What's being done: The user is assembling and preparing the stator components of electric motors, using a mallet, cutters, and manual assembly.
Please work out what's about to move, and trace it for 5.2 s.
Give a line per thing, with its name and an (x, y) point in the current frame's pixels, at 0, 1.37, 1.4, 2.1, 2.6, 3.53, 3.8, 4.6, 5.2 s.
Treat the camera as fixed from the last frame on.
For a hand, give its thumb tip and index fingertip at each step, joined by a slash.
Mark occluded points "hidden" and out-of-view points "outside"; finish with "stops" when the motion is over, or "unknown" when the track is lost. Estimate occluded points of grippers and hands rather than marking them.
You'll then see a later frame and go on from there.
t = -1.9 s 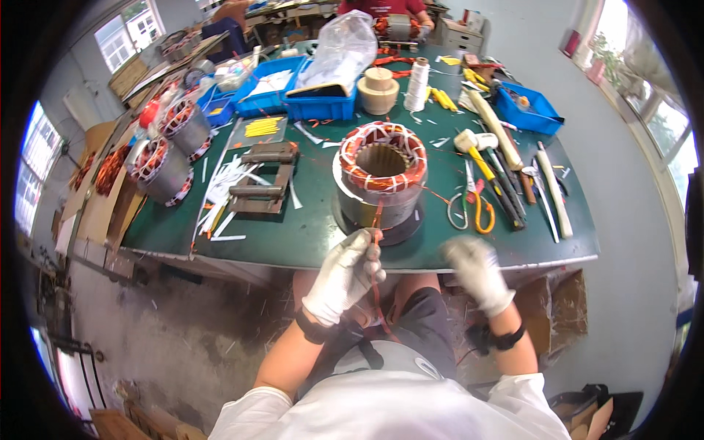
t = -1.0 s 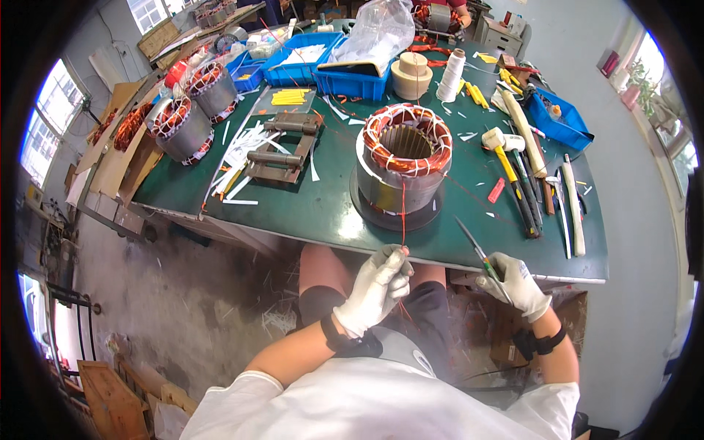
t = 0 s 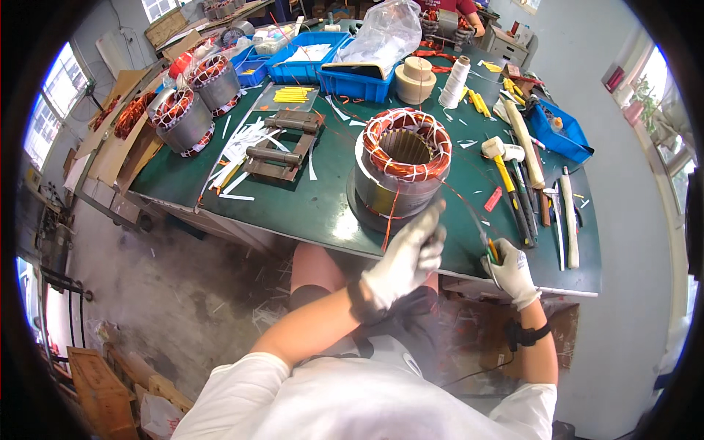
scissors with orange and green handles: (488, 247) (441, 266) (442, 265) (488, 215) stops
thin copper wire offcuts: hidden (391, 301) (392, 300) (414, 265) (423, 269) (464, 235) (456, 218) hidden hidden
left hand: (431, 214)/(442, 214) (407, 258)/(410, 262) (407, 258)/(410, 262) (429, 291)/(434, 249) (424, 288)/(438, 244) (483, 240)/(501, 192) (486, 231)/(486, 188) (456, 264)/(460, 257) (343, 199)/(347, 189)
right hand: (484, 260)/(491, 252) (443, 289)/(453, 264) (443, 289)/(453, 265) (440, 270)/(428, 236) (435, 281)/(431, 252) (498, 244)/(500, 234) (528, 223)/(526, 217) (578, 140)/(572, 132) (446, 381)/(486, 397)

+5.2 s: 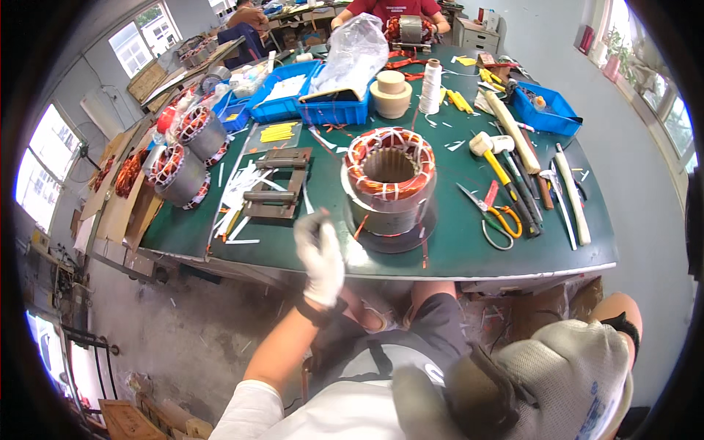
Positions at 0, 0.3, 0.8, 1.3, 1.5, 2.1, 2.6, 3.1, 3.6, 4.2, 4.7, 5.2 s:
steel stator with laced copper windings: (388, 181) (388, 181) (388, 181) (388, 181) (388, 181) (388, 181) (387, 186) (381, 186) (381, 182) (382, 182) (380, 191) (380, 194)
left hand: (336, 229)/(337, 219) (313, 151)/(328, 151) (306, 252)/(309, 241) (298, 175)/(301, 166) (320, 186)/(326, 158) (315, 265)/(333, 249) (394, 212)/(384, 184) (387, 213)/(377, 186) (386, 217)/(367, 187) (385, 209)/(369, 183) (365, 172)/(378, 170) (377, 202)/(378, 172)
right hand: (437, 386)/(480, 397) (389, 400)/(434, 421) (399, 316)/(372, 290) (359, 222)/(345, 208) (368, 213)/(353, 184) (391, 234)/(381, 222) (449, 218)/(436, 210) (417, 213)/(411, 200) (409, 230)/(402, 218) (417, 192)/(425, 154) (413, 193)/(390, 171) (414, 193)/(391, 170)

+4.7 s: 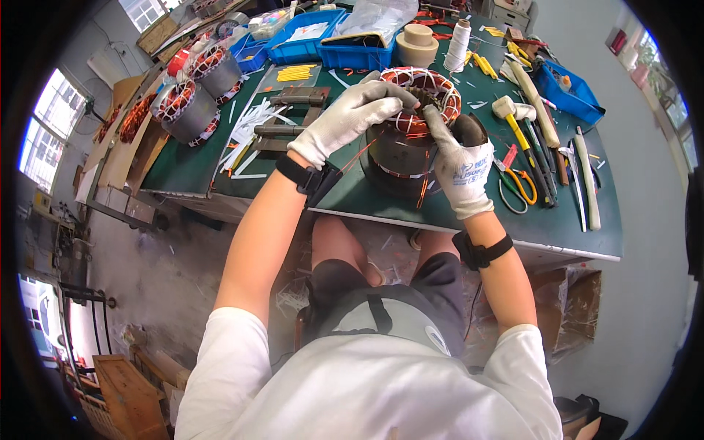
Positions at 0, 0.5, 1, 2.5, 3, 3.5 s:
left hand: (399, 101)/(411, 105) (408, 134)/(413, 104) (344, 424)/(357, 385) unknown
right hand: (444, 136)/(424, 106) (444, 136)/(425, 107) (450, 132)/(430, 105) (457, 136)/(434, 107) (452, 136)/(451, 124) (447, 136)/(445, 125)

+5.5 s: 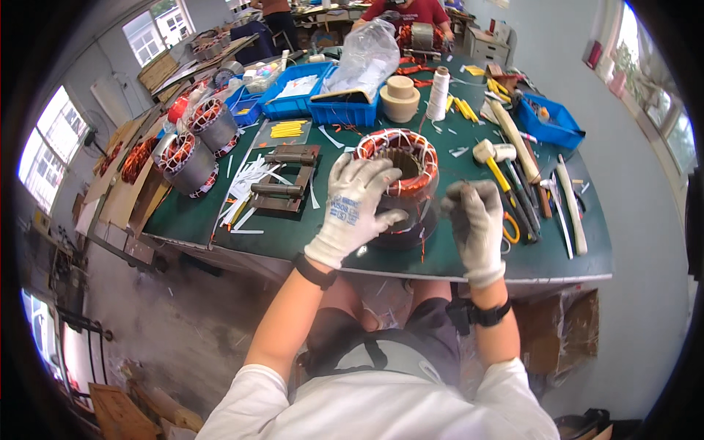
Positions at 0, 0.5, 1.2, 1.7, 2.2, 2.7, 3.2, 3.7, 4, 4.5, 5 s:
scissors with orange and green handles: (506, 223) (506, 223) (506, 223) (506, 223) (506, 223) (506, 223) (506, 223) (506, 223) (489, 218) (559, 174) (546, 124)
left hand: (401, 213)/(396, 170) (394, 217)/(400, 199) (373, 291)/(395, 276) (419, 252)/(441, 234) (386, 203)/(385, 196) (371, 197)/(371, 191) (363, 196)/(362, 190) (415, 234)/(411, 228) (456, 170)/(461, 164) (496, 95)/(494, 93) (500, 91)/(499, 89)
right hand: (471, 191)/(465, 192) (538, 273)/(530, 257) (490, 160)/(484, 155) (434, 266)/(424, 256) (421, 196)/(415, 192) (443, 203)/(437, 193) (506, 230)/(500, 218) (467, 246)/(465, 228) (500, 239)/(502, 227) (540, 196)/(559, 173) (541, 157)/(561, 125)

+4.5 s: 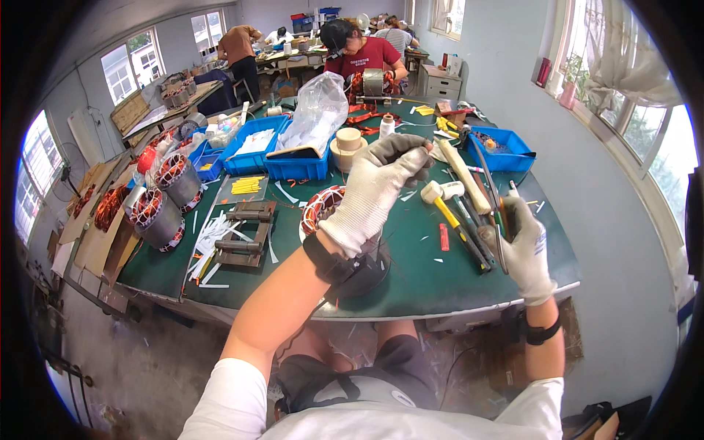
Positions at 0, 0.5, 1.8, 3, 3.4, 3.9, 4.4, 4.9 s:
scissors with orange and green handles: (497, 209) (473, 168) (511, 234) (350, 150) (365, 160) (475, 249) (460, 258) (460, 258)
left hand: (424, 150)/(424, 146) (426, 146)/(428, 142) (289, 265)/(303, 261) (288, 146)/(306, 142) (281, 158)/(300, 153) (195, 229)/(198, 222) (270, 212)/(278, 208) (272, 281)/(270, 275)
right hand: (479, 232)/(499, 207) (472, 199)/(491, 164) (494, 249)/(507, 241) (363, 186)/(385, 138) (379, 204)/(397, 152) (472, 263)/(484, 249) (431, 185)/(416, 190) (333, 292)/(323, 271)

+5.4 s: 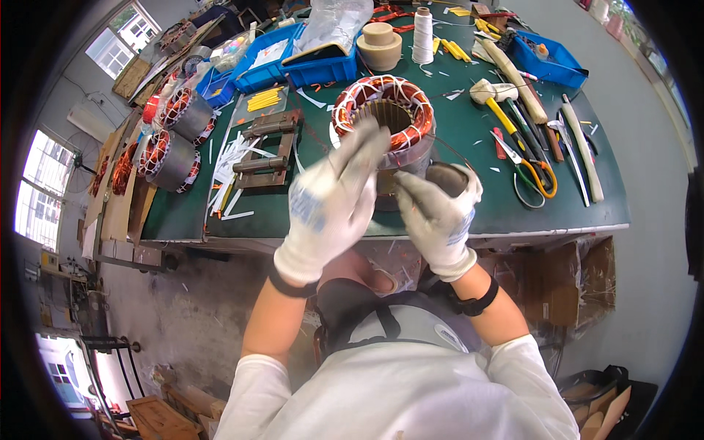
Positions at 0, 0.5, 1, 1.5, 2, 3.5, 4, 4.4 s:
scissors with orange and green handles: (526, 169) (526, 169) (526, 169) (530, 167) (507, 204) (515, 160) (551, 182) (551, 182)
left hand: (364, 173)/(384, 138) (337, 172)/(340, 162) (390, 162)/(404, 160) (339, 193)/(350, 190) (319, 191)/(330, 194) (396, 179)/(398, 171) (391, 143)/(393, 137) (430, 176)/(438, 180)
right hand: (402, 192)/(403, 178) (414, 173)/(414, 172) (422, 179)/(420, 167) (536, 193)/(544, 169) (513, 223)/(512, 203) (513, 170)/(524, 159) (441, 68)/(427, 65) (468, 182)/(472, 165)

